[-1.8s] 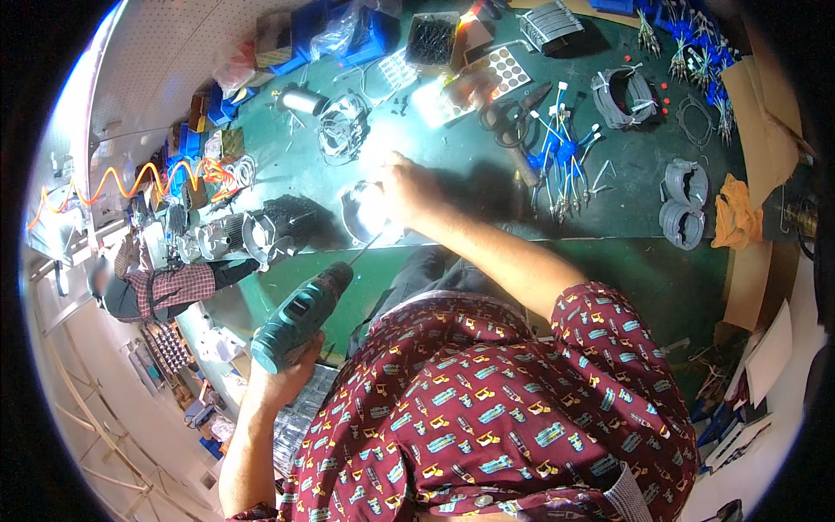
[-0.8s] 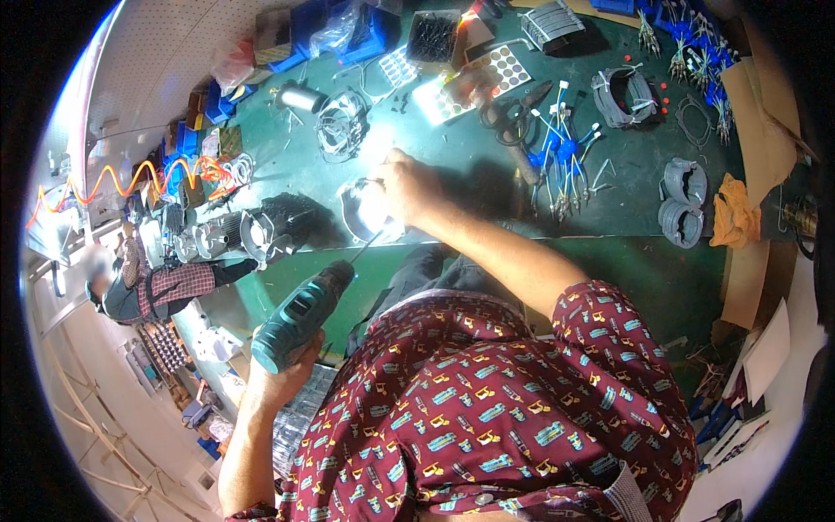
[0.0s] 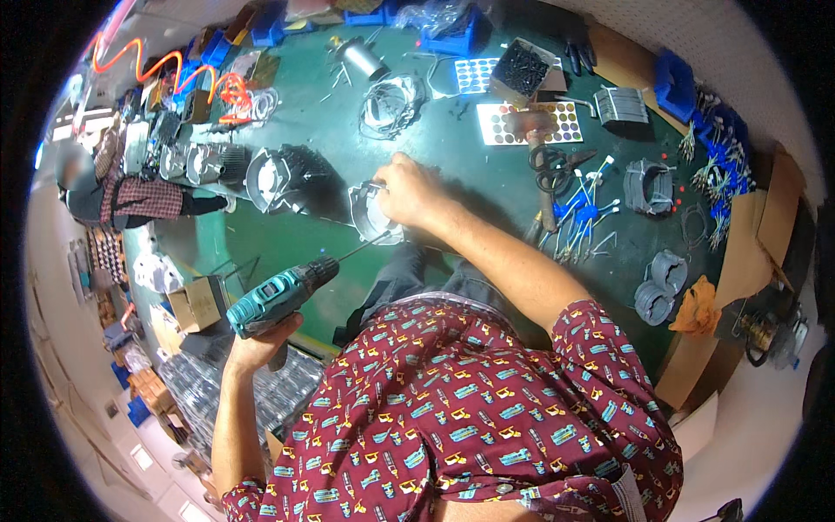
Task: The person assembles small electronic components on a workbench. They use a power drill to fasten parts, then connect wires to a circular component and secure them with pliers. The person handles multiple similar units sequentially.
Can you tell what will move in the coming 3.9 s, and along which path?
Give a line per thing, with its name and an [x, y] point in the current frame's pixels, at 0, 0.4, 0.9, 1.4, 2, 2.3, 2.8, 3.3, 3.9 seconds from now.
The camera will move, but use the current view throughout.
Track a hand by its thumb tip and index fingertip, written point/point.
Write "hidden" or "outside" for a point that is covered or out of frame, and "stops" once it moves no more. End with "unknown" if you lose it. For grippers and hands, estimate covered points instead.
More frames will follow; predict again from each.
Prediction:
teal cordless drill: [277, 296] [289, 300] [248, 289] [351, 107] [470, 118] [471, 104] [430, 100] stops
black pneumatic screwdriver with orange coiled hose: hidden hidden hidden hidden [220, 125] [220, 125] [232, 131] [241, 136] [236, 131]
round finned metal housing: [378, 211] [377, 210] [416, 205] [434, 200] [400, 191] stops
left hand: [297, 324]/[291, 307] [310, 323]/[305, 310] [280, 317]/[271, 289] [354, 140]/[347, 111] [472, 129]/[477, 111] [480, 119]/[492, 94] [239, 137]/[243, 134] [239, 143]/[241, 125] [239, 138]/[243, 126]
right hand: [385, 190]/[380, 181] [390, 188]/[386, 184] [438, 182]/[433, 171] [459, 176]/[465, 165] [561, 216]/[565, 207] [558, 214]/[565, 202] [544, 237]/[544, 226] [500, 323]/[501, 324] [429, 304]/[436, 299]

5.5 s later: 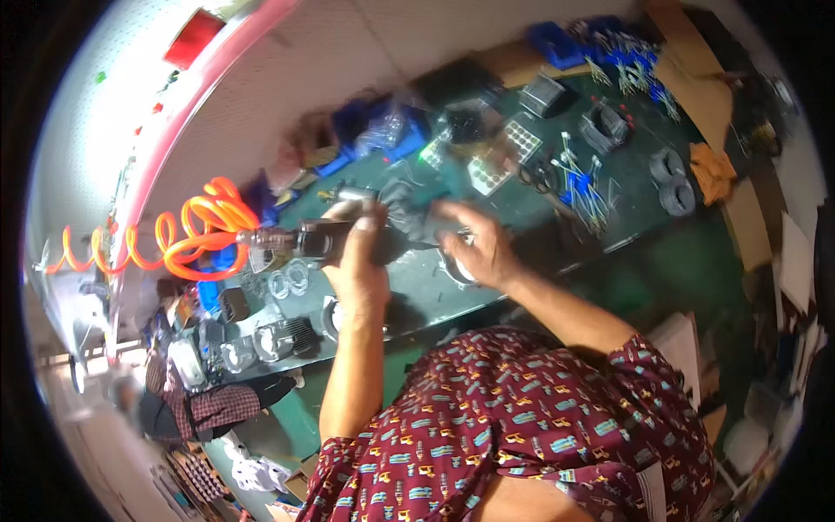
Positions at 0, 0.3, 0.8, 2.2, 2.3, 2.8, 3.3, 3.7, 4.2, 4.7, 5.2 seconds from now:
black pneumatic screwdriver with orange coiled hose: [326, 241] [367, 252] [383, 256] [381, 288] [380, 289] [387, 286] [407, 278] [405, 269] [425, 276] [469, 245] [423, 280]
round finned metal housing: [462, 256] [470, 256] [469, 257] [473, 252] [473, 251] [475, 252] [471, 252] [473, 252] [475, 251] [488, 253] [470, 250]
left hand: [366, 224]/[350, 213] [393, 233]/[374, 221] [402, 238]/[387, 229] [408, 272]/[392, 259] [409, 272]/[391, 261] [415, 274]/[400, 261] [441, 268]/[429, 254] [439, 263]/[424, 250] [457, 262]/[443, 249] [498, 251]/[495, 234] [456, 272]/[445, 256]
right hand: [441, 238]/[440, 213] [483, 235]/[485, 218] [483, 235]/[482, 223] [487, 228]/[484, 219] [488, 227]/[484, 219] [488, 228]/[485, 219] [486, 229]/[481, 219] [486, 226]/[482, 216] [488, 226]/[481, 214] [484, 231]/[479, 217] [478, 224]/[473, 213]

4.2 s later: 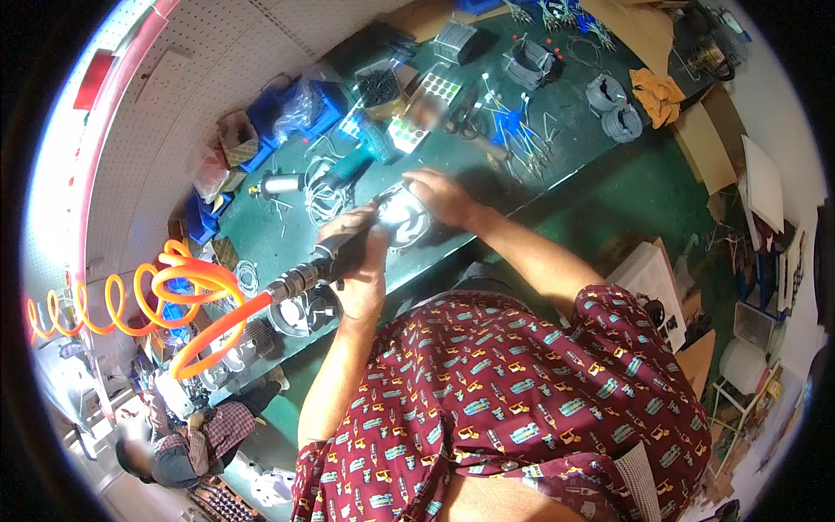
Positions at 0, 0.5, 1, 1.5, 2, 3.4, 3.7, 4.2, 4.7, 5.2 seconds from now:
black pneumatic screwdriver with orange coiled hose: [338, 254] [379, 210] [332, 259] [324, 295] [343, 264] [290, 306] [238, 320] [279, 289] [289, 275] [320, 288]
round finned metal housing: [402, 215] [416, 214] [398, 215] [394, 215] [396, 215] [378, 221] [471, 160] stops
left hand: [374, 231]/[355, 221] [419, 209]/[410, 191] [373, 243]/[356, 227] [351, 276]/[329, 264] [382, 250]/[368, 236] [335, 283]/[300, 263] [261, 290]/[245, 280] [298, 261]/[279, 258] [311, 248]/[291, 245] [350, 261]/[332, 255]
right hand: [417, 186]/[408, 176] [412, 193]/[406, 179] [405, 187]/[400, 176] [409, 183]/[402, 174] [408, 186]/[403, 177] [402, 188]/[395, 178] [449, 158]/[445, 141] [382, 272]/[373, 212] [386, 260]/[379, 205] [387, 267]/[380, 213]

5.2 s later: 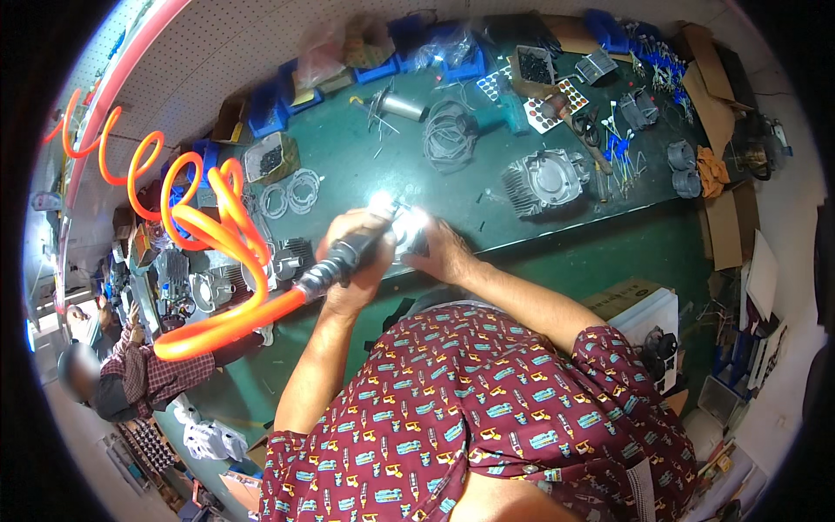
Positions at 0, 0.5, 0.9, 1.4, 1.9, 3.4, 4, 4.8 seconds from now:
black pneumatic screwdriver with orange coiled hose: [350, 254] [338, 202] [324, 221] [296, 301] [315, 289] [377, 298] [303, 296] [303, 285]
left hand: [390, 237]/[377, 224] [384, 200]/[373, 191] [366, 213]/[346, 190] [321, 279]/[302, 269] [349, 272]/[335, 260] [411, 283]/[401, 265] [339, 265]/[319, 253] [328, 257]/[308, 246]

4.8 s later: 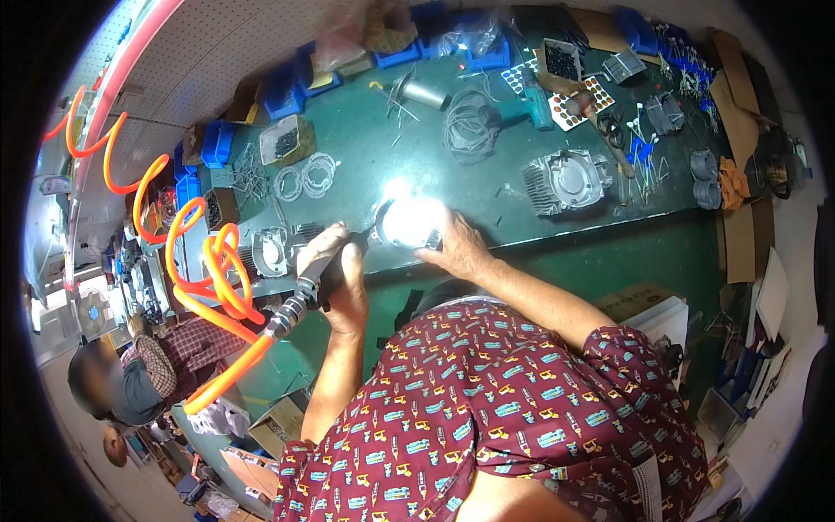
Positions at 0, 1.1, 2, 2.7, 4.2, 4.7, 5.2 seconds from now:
black pneumatic screwdriver with orange coiled hose: [324, 274] [242, 269] [229, 271] [265, 246] [281, 296] [274, 279] [298, 294]
left hand: [350, 246]/[330, 235] [276, 238]/[253, 221] [250, 247]/[231, 240] [291, 220]/[273, 215] [309, 274]/[288, 264] [304, 256]/[284, 246] [334, 270]/[316, 265]
right hand: [420, 253]/[434, 201] [418, 247]/[431, 193] [427, 232]/[440, 185] [387, 231]/[388, 187] [402, 237]/[396, 188] stops

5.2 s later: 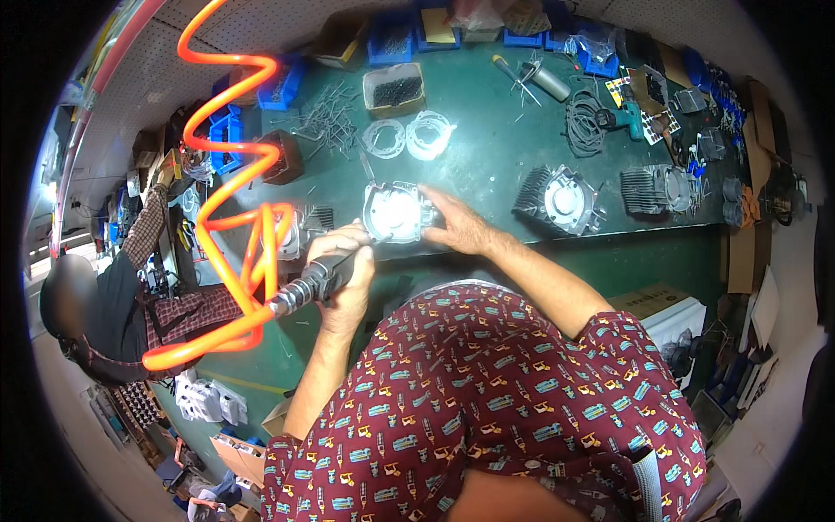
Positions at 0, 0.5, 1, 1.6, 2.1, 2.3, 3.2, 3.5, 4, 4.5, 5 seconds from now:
black pneumatic screwdriver with orange coiled hose: [330, 273] [335, 288] [350, 281] [368, 266] [355, 265] [320, 275] [304, 220] [304, 215] [212, 266] [208, 254] [210, 247]
left hand: [370, 252]/[353, 244] [378, 262]/[358, 248] [390, 257]/[370, 243] [409, 252]/[395, 234] [396, 247]/[377, 226] [361, 247]/[338, 229] [342, 205]/[327, 191] [340, 202]/[327, 192] [255, 232]/[229, 220] [226, 232]/[212, 226] [231, 228]/[218, 221]
right hand: [427, 234]/[423, 185] [428, 231]/[423, 181] [427, 231]/[423, 182] [428, 233]/[423, 183] [425, 233]/[421, 182] [426, 233]/[421, 183] [428, 232]/[422, 184] [427, 232]/[421, 184] [426, 230]/[426, 181] [320, 244]/[330, 196] [321, 243]/[329, 201]

